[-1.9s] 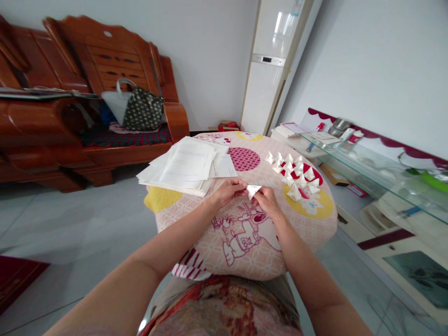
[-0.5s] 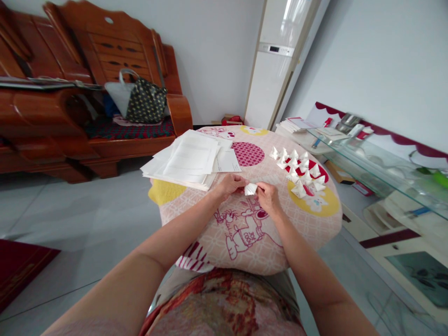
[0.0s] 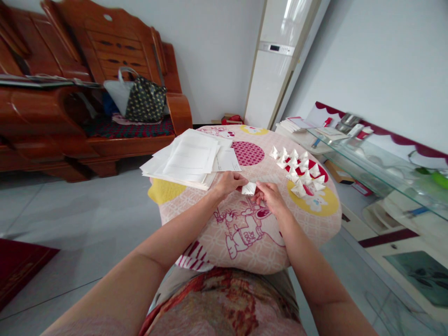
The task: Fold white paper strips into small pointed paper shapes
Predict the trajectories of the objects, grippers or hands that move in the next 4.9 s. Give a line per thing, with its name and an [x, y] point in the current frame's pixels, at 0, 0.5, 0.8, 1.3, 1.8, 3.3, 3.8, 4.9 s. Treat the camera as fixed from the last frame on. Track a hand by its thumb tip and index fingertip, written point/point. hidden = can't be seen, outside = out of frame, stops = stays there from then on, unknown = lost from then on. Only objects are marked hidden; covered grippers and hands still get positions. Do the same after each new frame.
small folded white paper piece: [249, 189] [250, 191] [250, 189] [252, 186] [254, 185] [248, 188] [249, 186] [253, 178]
right hand: [254, 183]/[255, 191] [252, 186]/[255, 194] [248, 193]/[251, 198] [251, 191]/[254, 196] [253, 189]/[255, 195] [253, 185]/[254, 194] [249, 190]/[254, 198] [254, 185]/[258, 192]

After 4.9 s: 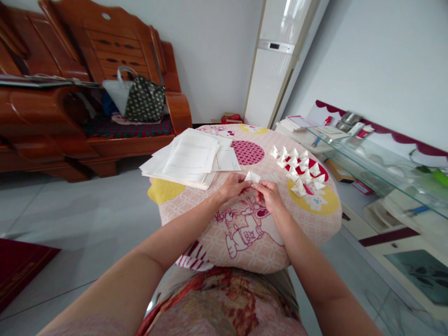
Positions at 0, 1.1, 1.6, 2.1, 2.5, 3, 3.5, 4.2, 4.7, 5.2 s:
small folded white paper piece: [253, 177] [247, 187] [250, 192] stops
left hand: [254, 182]/[247, 190] [248, 179]/[241, 186] [249, 183]/[242, 189] [249, 187]/[248, 190] [246, 193]/[250, 194] [248, 197]/[250, 196] [244, 191]/[246, 193] stops
right hand: [253, 185]/[257, 192] [252, 185]/[254, 195] [253, 188]/[256, 195] [254, 191]/[255, 197] [256, 195]/[251, 194] [254, 200]/[252, 194] [255, 194]/[254, 198] [253, 191]/[257, 196] [254, 191]/[257, 197] [257, 189]/[257, 194]

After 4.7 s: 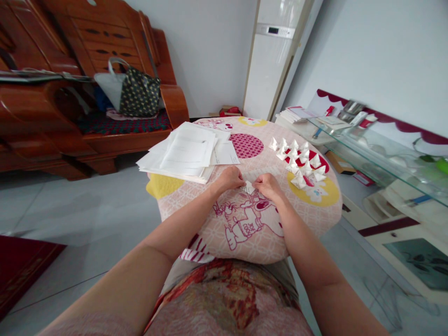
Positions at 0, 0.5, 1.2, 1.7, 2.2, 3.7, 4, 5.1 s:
left hand: [242, 184]/[240, 187] [242, 184]/[241, 185] [241, 184]/[241, 184] [242, 184]/[241, 184] [245, 185]/[242, 184] [250, 177]/[251, 172] [252, 181]/[252, 181] [241, 190]/[243, 191]

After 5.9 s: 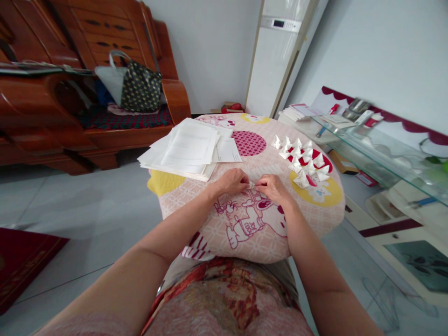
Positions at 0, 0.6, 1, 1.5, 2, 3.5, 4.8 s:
small folded white paper piece: [252, 186] [251, 186] [251, 185] [250, 184] [250, 184] [248, 185] [256, 174]
left hand: [245, 185]/[245, 188] [243, 185]/[242, 190] [243, 184]/[242, 189] [242, 184]/[242, 185] [242, 184]/[242, 184] [240, 186]/[244, 184] [256, 175]/[251, 172]
right hand: [256, 188]/[256, 192] [257, 188]/[257, 190] [256, 186]/[258, 191] [255, 186]/[259, 190] [252, 186]/[258, 190] [251, 187]/[257, 188] [258, 176]/[256, 179]

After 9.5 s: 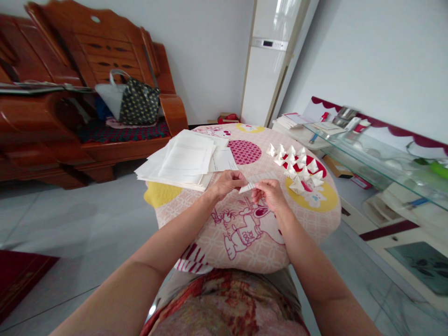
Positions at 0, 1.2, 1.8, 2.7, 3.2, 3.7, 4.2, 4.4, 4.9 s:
small folded white paper piece: [247, 188] [253, 180] [250, 181] [248, 183] [251, 182] [251, 183] [253, 182] [252, 182] [250, 183]
right hand: [254, 184]/[255, 192] [256, 181]/[257, 186] [253, 183]/[254, 189] [249, 185]/[250, 189] [251, 183]/[250, 187] stops

